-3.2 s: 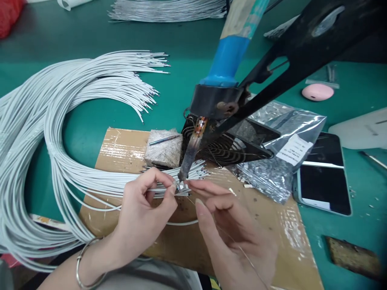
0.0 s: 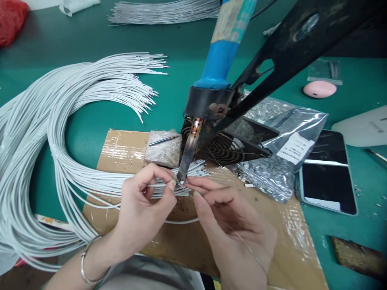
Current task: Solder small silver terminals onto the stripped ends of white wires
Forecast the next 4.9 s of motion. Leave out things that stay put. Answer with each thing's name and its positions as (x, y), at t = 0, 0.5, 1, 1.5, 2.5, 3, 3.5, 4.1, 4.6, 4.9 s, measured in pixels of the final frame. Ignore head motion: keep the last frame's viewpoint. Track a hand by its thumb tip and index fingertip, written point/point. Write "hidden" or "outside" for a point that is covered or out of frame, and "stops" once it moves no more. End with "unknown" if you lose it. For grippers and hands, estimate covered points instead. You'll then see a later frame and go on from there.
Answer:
thin solder wire: (242, 239) (241, 239) (240, 238) (241, 240) (239, 242) (237, 241) (236, 241) (235, 240) stops
right hand: (195, 194)/(199, 210) (192, 194)/(196, 207) (194, 194)/(198, 207) (194, 193)/(198, 208) (193, 192)/(196, 207) (193, 192)/(196, 206) stops

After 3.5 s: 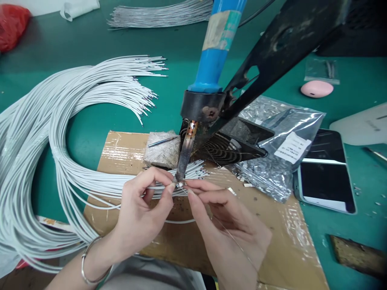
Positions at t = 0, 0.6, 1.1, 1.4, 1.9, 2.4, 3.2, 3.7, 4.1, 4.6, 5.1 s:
white wire: (157, 188) (156, 187) (155, 187) (155, 188) (154, 191) (155, 198) (154, 217) hidden hidden hidden hidden
white wire: (178, 222) (178, 222) (178, 222) (178, 222) (178, 222) (178, 222) (178, 222) (176, 223) outside (157, 233) (160, 234)
thin solder wire: (233, 239) (232, 239) (231, 240) (230, 238) (230, 240) (233, 247) (233, 259) (282, 235) (288, 269) (243, 256) (232, 266)
small silver terminal: (180, 184) (181, 185) (179, 185) (179, 185) (178, 186) (179, 192) (183, 213) hidden hidden hidden hidden
small silver terminal: hidden hidden hidden hidden hidden hidden hidden hidden (230, 202) (198, 220) (180, 222)
left hand: (169, 185)/(171, 193) (170, 185)/(173, 193) (169, 184)/(171, 194) (170, 184)/(171, 192) (173, 186)/(170, 192) (171, 190)/(169, 197) (170, 210)/(170, 221) (155, 216)/(163, 219) (196, 288)/outside (179, 220)/(171, 234) (181, 221)/(165, 234)
right hand: (190, 192)/(192, 206) (191, 192)/(193, 207) (190, 192)/(192, 206) (190, 192)/(192, 204) (189, 193)/(192, 208) (192, 198)/(193, 212) (199, 207)/(186, 216) (277, 217)/(259, 216) (233, 204)/(231, 204) (202, 221)/(199, 225) (184, 227)/(176, 222)

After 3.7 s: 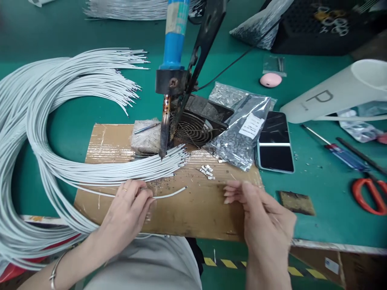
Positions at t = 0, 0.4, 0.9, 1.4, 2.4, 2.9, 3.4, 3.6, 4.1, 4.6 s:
white wire: (163, 197) (165, 244) (146, 201) (147, 199) (150, 200) (156, 206) (156, 212) (155, 211) stops
thin solder wire: (245, 193) (249, 217) (215, 210) (206, 216) (206, 212) (213, 221) (218, 225) (219, 226) (218, 225) (214, 218)
small silver terminal: hidden (208, 177) (182, 191) (165, 193) (168, 193) (171, 198) (173, 205) (172, 206) (176, 213) (174, 206)
left hand: (146, 197)/(153, 198) (181, 242)/(182, 256) (164, 191)/(159, 206) (166, 191)/(154, 206) (167, 192)/(156, 207) (171, 196)/(163, 211) (174, 200)/(168, 215) (174, 201)/(167, 217) (169, 202)/(167, 218) (167, 202)/(168, 213)
right hand: (241, 180)/(229, 183) (210, 177)/(210, 178) (185, 191)/(182, 195) (169, 197)/(162, 192) (170, 196)/(165, 195) (175, 200)/(168, 198) (175, 207)/(169, 207) (175, 207)/(168, 204) (175, 207)/(174, 212) (173, 200)/(173, 210)

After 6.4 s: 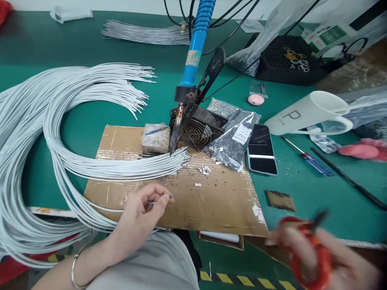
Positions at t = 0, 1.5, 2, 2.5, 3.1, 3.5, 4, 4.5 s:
white wire: (154, 202) (155, 209) (155, 210) (153, 209) (154, 210) (147, 226) (150, 205) (152, 207)
thin solder wire: hidden (225, 255) (220, 249) (215, 249) (214, 251) (214, 244) (214, 235) (213, 241)
red-handled scissors: (307, 243) (192, 228) (199, 229) (191, 226) (191, 230) (279, 221) (194, 221) (192, 222)
left hand: (171, 194)/(171, 202) (167, 203)/(171, 211) (170, 202)/(170, 214) (169, 202)/(166, 214) (169, 208)/(168, 218) (164, 216)/(167, 226) (166, 198)/(166, 209) (169, 199)/(167, 211)
right hand: (259, 225)/(262, 230) (181, 221)/(202, 236) (186, 215)/(207, 233) (186, 218)/(203, 232) (185, 224)/(203, 236) (226, 205)/(241, 233) (189, 211)/(205, 232) (187, 213)/(202, 232)

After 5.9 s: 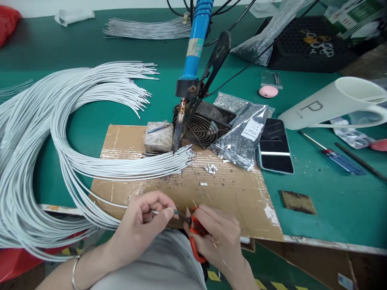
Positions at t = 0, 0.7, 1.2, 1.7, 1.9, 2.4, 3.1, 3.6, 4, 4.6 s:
thin solder wire: (218, 248) (216, 238) (214, 240) (215, 242) (216, 243) (207, 242) (216, 239) (215, 241) (211, 240) (222, 230)
red-handled scissors: (194, 230) (193, 224) (192, 225) (193, 227) (193, 227) (189, 225) (193, 224) (192, 225) (191, 226) (205, 224)
left hand: (175, 206)/(174, 218) (168, 198)/(167, 209) (170, 198)/(168, 212) (171, 203)/(168, 215) (172, 204)/(168, 217) (174, 201)/(173, 214) (169, 194)/(169, 207) (172, 197)/(169, 210) (174, 198)/(172, 210) (170, 194)/(169, 205)
right hand: (190, 212)/(199, 235) (188, 210)/(202, 229) (186, 209)/(202, 230) (187, 210)/(199, 232) (187, 211)/(199, 233) (186, 208)/(192, 230) (188, 210)/(203, 230) (188, 210)/(204, 232) (186, 212)/(199, 234) (192, 206)/(208, 228)

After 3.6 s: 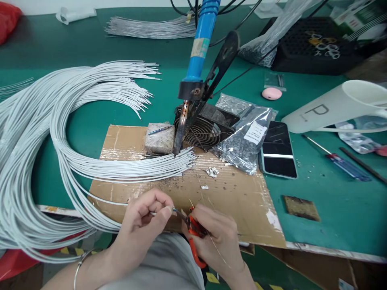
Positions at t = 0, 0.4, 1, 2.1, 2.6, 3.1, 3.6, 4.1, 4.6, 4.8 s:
white wire: (154, 213) (155, 214) (154, 210) (139, 208) (159, 253) (123, 179) (147, 194) (151, 197) (152, 200) (154, 198)
thin solder wire: (216, 247) (212, 247) (223, 236) hidden hidden hidden (202, 207) (207, 208) (200, 207) (200, 216)
red-handled scissors: (193, 230) (191, 231) (206, 229) hidden outside stops
left hand: (173, 202)/(170, 215) (174, 203)/(173, 214) (171, 198)/(170, 209) (152, 193)/(154, 199) (186, 232)/(175, 241) (144, 169)/(137, 175) (165, 181)/(160, 192) (166, 188)/(163, 199) (166, 186)/(164, 199) (169, 185)/(165, 195)

